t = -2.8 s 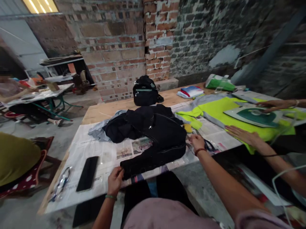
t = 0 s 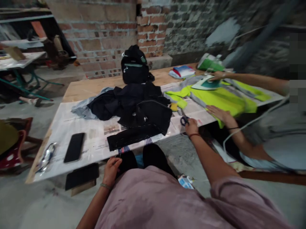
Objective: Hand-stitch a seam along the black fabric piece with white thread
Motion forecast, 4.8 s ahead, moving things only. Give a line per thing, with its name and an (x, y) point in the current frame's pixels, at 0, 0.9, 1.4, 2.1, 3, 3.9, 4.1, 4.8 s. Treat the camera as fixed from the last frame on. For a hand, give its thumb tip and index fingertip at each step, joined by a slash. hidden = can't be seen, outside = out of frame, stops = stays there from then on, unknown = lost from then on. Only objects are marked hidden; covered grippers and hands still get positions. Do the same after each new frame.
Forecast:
black fabric piece with white stitching: (145, 121) (145, 121) (146, 120) (147, 120) (151, 117) (151, 120) stops
blue-handled scissors: (184, 118) (185, 119) (185, 119) (185, 119) (185, 119) (185, 127) (185, 138) (161, 163)
needle with white thread: hidden (108, 161) (100, 149) (96, 172) (105, 168) (106, 172) (107, 174) (106, 176)
right hand: (189, 124)/(187, 121) (140, 153)/(135, 153) (115, 151)/(114, 148) (127, 149)/(124, 147) (152, 145)/(147, 142) (186, 133)/(188, 125) (185, 143)/(186, 137) (161, 169)/(158, 163)

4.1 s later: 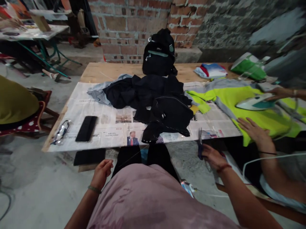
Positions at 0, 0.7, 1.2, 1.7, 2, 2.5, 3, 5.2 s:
blue-handled scissors: (200, 145) (169, 165) (155, 151) (154, 155) (192, 165) (205, 125) stops
needle with white thread: (112, 161) (112, 163) (115, 171) hidden hidden hidden (145, 147) (127, 149)
left hand: (112, 161)/(111, 163) (111, 163)/(111, 165) (116, 170)/(115, 173) (110, 169)/(109, 170) (117, 163)/(116, 163) (129, 162)/(129, 162) (145, 152)/(144, 153) (123, 154)/(123, 154)
right hand: (199, 151)/(200, 144) (168, 171)/(165, 163) (155, 156)/(152, 154) (158, 163)/(155, 155) (190, 165)/(189, 157) (205, 124)/(209, 125) (160, 152)/(157, 151) unknown

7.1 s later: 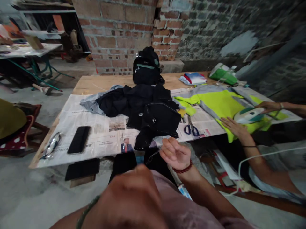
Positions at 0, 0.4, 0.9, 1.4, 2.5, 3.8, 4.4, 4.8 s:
needle with white thread: (157, 153) (151, 154) (151, 149) (151, 150) (146, 150) (146, 156) stops
right hand: (176, 145)/(176, 151) (161, 153)/(158, 156) (160, 149)/(158, 152) (161, 147)/(159, 150) (154, 152)/(153, 155) (156, 159)/(155, 163) stops

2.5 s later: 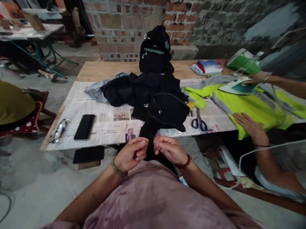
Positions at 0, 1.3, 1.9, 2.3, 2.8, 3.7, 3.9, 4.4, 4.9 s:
needle with white thread: (152, 141) (151, 147) (152, 148) (151, 149) (152, 150) (150, 146) (151, 144) (154, 142) (156, 145)
left hand: (146, 143)/(147, 142) (146, 148)/(148, 148) (147, 149)/(150, 148) (148, 149)/(148, 150) (148, 149)/(146, 149) (145, 145)/(142, 147) (143, 144)/(140, 146) (143, 145)/(143, 142) (148, 152)/(148, 154)
right hand: (159, 144)/(158, 147) (161, 151)/(159, 155) (162, 151)/(160, 154) (160, 152)/(159, 156) (160, 151)/(158, 154) (161, 145)/(162, 149) (163, 144)/(164, 147) (170, 140)/(172, 143) (167, 139)/(169, 142)

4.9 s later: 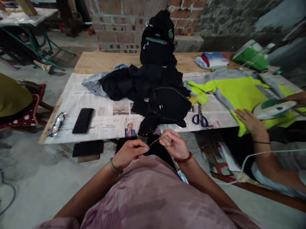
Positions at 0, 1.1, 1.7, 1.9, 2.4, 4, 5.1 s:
needle with white thread: (155, 141) (148, 142) (149, 144) (149, 143) (149, 141) (227, 139) (186, 126)
left hand: (148, 147)/(147, 149) (142, 140)/(143, 140) (145, 142)/(143, 143) (145, 141)/(142, 142) (142, 138)/(139, 139) unknown
right hand: (167, 134)/(169, 137) (157, 145)/(157, 148) (159, 144)/(159, 148) (158, 145)/(159, 149) (159, 142)/(160, 145) (255, 134)/(253, 131) (187, 128)/(184, 127)

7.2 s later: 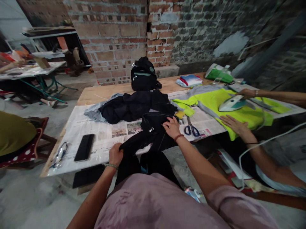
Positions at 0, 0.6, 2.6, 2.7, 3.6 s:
black fabric piece with white stitching: (155, 132) (154, 133) (147, 137) (147, 136) (149, 135)
needle with white thread: (178, 142) (176, 133) hidden hidden hidden
left hand: (121, 149)/(123, 146) (112, 160)/(119, 153) (153, 152)/(153, 150) (153, 151)/(154, 152) (155, 150)/(155, 146)
right hand: (165, 126)/(164, 126) (179, 132)/(179, 132) unknown

